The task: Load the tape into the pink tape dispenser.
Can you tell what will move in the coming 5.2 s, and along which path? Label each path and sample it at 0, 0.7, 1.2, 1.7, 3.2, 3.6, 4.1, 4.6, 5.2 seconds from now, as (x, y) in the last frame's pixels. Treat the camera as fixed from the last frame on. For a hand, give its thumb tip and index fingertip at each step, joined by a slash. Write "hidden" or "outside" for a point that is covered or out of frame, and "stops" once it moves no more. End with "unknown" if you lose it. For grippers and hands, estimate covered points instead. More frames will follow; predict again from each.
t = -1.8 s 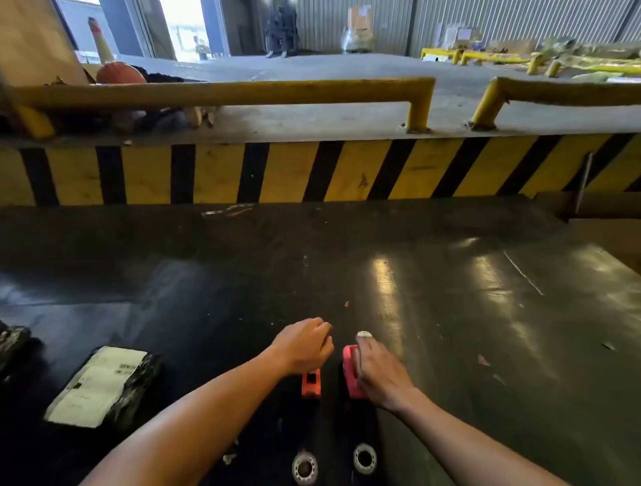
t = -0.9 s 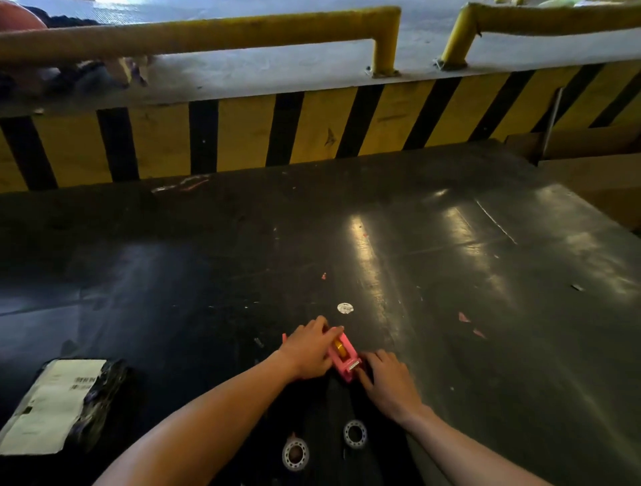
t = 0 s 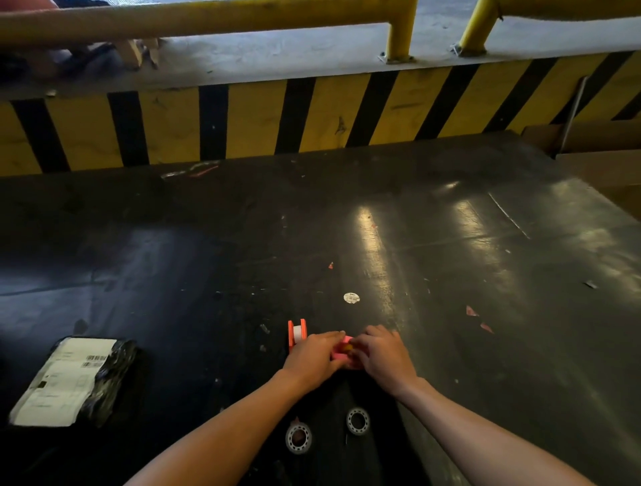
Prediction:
yellow tape roll: (346, 348) (367, 347) (373, 364) (388, 397) (394, 389) stops
clear tape roll: (358, 421) (358, 421) (358, 421) (358, 421) (338, 330) (339, 327) (337, 334) (350, 335) (351, 344)
small tape spool hub: hidden (366, 348) (354, 363) (328, 373) (337, 330) (339, 327) (337, 335) hidden hidden
left hand: (348, 358)/(345, 328) (352, 356)/(348, 325) (356, 372)/(356, 355) (330, 380)/(332, 365) (333, 336)/(332, 323) (334, 334)/(330, 316) (330, 337)/(332, 319) (345, 340)/(347, 318) (348, 353)/(347, 332)
right hand: (351, 347)/(349, 341) (367, 346)/(367, 343) (371, 363)/(372, 366) (373, 400)/(371, 385) (345, 344)/(335, 321) (344, 336)/(337, 323) (350, 316)/(343, 326) (350, 340)/(353, 332) (356, 343)/(352, 335)

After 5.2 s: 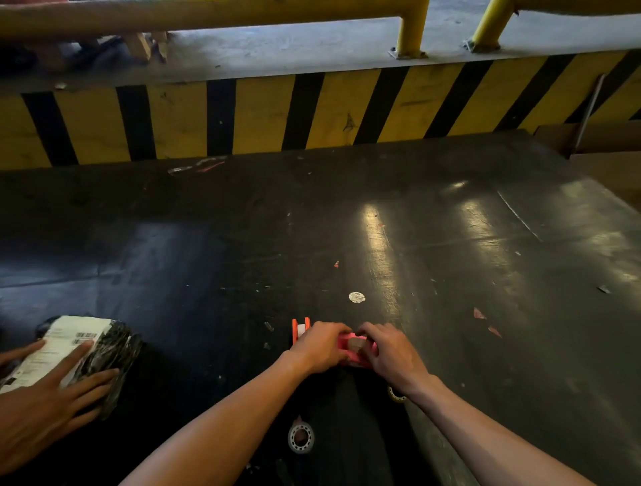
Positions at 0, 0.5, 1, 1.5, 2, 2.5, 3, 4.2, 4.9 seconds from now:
pink tape dispenser: (356, 351) (356, 351) (355, 350) (355, 351) (355, 350) (355, 351) (358, 352) (361, 352) (374, 332)
clear tape roll: (356, 345) (357, 346) (356, 346) (354, 346) (354, 345) (353, 345) (354, 345) (357, 346) (372, 327)
left hand: (353, 353)/(351, 332) (350, 354)/(349, 328) (350, 356)/(347, 327) (350, 355)/(347, 326) (353, 353)/(348, 327) (351, 353)/(348, 326) (359, 350)/(360, 334) (355, 350)/(357, 336) (364, 363)/(341, 320)
right hand: (360, 343)/(357, 336) (361, 344)/(361, 339) (364, 347)/(362, 340) (360, 344)/(359, 338) (360, 343)/(352, 336) (362, 345)/(354, 337) (363, 339)/(361, 336) (384, 355)/(389, 350) (380, 354)/(394, 342)

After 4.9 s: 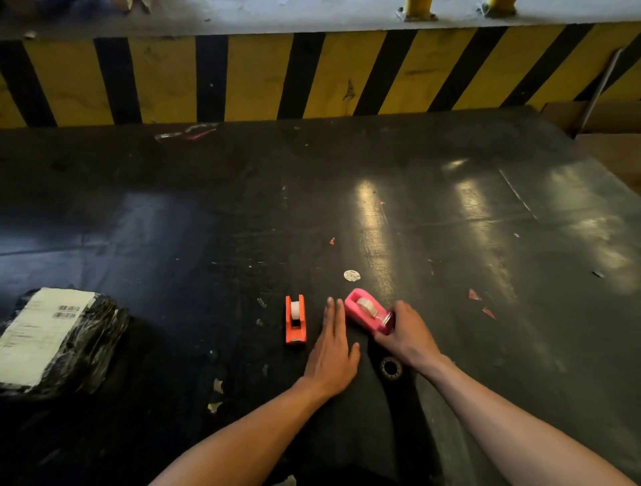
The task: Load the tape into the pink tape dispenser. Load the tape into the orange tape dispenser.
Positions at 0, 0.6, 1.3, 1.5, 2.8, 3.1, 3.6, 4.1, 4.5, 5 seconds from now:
pink tape dispenser: (369, 312) (384, 287) stops
orange tape dispenser body: (297, 321) (297, 321) (296, 317) (298, 322) (326, 331) (319, 335) (335, 332) (333, 337) (330, 334) (326, 335)
orange dispenser side cover: (288, 320) (288, 320) (288, 316) (289, 321) (267, 325) (253, 340) stops
clear tape roll: (367, 307) (386, 283) stops
clear tape roll: (293, 412) (293, 412) (293, 412) (293, 412) (293, 412) (293, 412) (293, 412) (295, 400) (296, 333) (289, 332)
thin white tape roll: (295, 311) (295, 311) (295, 311) (297, 313) (322, 315) (315, 317) (297, 342) stops
left hand: (358, 342)/(336, 298) (357, 342)/(340, 308) (285, 315)/(282, 302) (290, 317)/(292, 311) (290, 313)/(278, 303) (313, 313)/(311, 307) (304, 346)/(303, 319) (302, 414)/(308, 379) (304, 333)/(297, 316) (288, 320)/(298, 323)
right hand: (374, 333)/(389, 321) (372, 306)/(398, 297) (307, 311)/(309, 293) (300, 309)/(300, 299) (327, 313)/(328, 302) (319, 315)/(321, 306) (337, 316)/(341, 308) (336, 319)/(339, 311) (334, 317)/(336, 309) (328, 316)/(330, 309)

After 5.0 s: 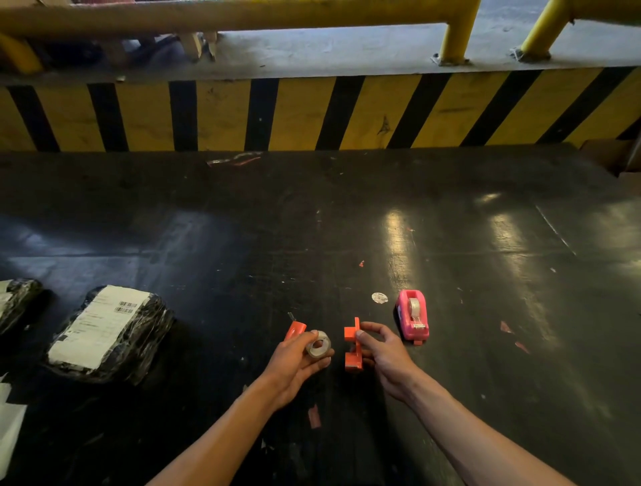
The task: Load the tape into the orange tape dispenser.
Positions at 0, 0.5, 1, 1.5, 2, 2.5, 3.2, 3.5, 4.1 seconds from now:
orange tape dispenser body: (355, 345) (355, 346) (357, 346) (357, 347) (352, 353) (345, 360) (349, 365) (352, 361) (349, 359)
orange dispenser side cover: (293, 334) (293, 334) (293, 334) (293, 334) (293, 334) (293, 334) (293, 334) (296, 337) (334, 354)
clear tape roll: (317, 345) (330, 350) (329, 343) (325, 344) (322, 347) (333, 351) (349, 350) stops
left hand: (317, 333)/(325, 337) (333, 347)/(332, 329) (335, 349)/(335, 329) (330, 335)/(332, 327) (324, 336)/(327, 331) (333, 341)/(334, 331) (333, 326)/(331, 316) (299, 349)/(291, 325) (341, 359)/(336, 323)
right hand: (355, 333)/(357, 326) (356, 334)/(359, 327) (358, 336)/(361, 328) (359, 336)/(360, 328) (352, 341)/(354, 332) (342, 348)/(344, 339) (351, 353)/(350, 346) (355, 352)/(355, 341) (350, 351)/(349, 335)

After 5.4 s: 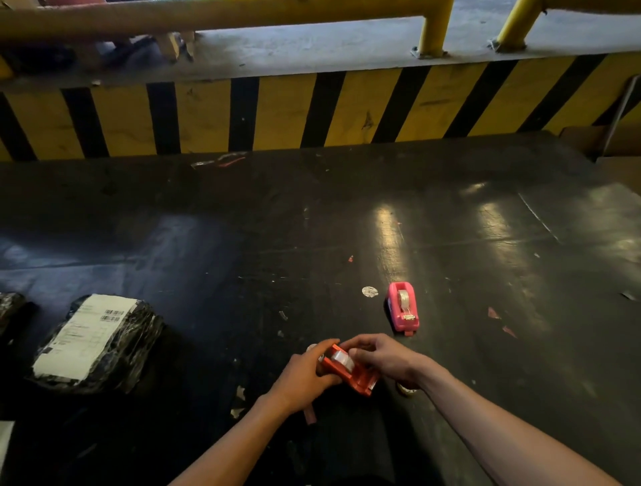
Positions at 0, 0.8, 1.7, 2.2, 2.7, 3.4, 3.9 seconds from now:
orange tape dispenser body: (352, 370) (332, 379) (342, 380) (342, 378) (336, 381) (366, 305) (366, 312)
orange dispenser side cover: (346, 376) (328, 389) (341, 389) (340, 388) (332, 389) (356, 305) (357, 312)
clear tape roll: (343, 360) (326, 375) (334, 376) (333, 376) (329, 377) (367, 296) (365, 307)
left hand: (340, 377)/(339, 334) (333, 394)/(325, 368) (334, 392)/(326, 370) (332, 393)/(326, 370) (299, 391)/(291, 366) (289, 366)/(275, 338) (318, 369)/(310, 334)
right hand: (350, 349)/(338, 344) (330, 366)/(338, 373) (368, 370)/(374, 379) (367, 372)/(369, 370) (339, 397)/(332, 358) (352, 317)/(359, 292) (376, 369)/(385, 332)

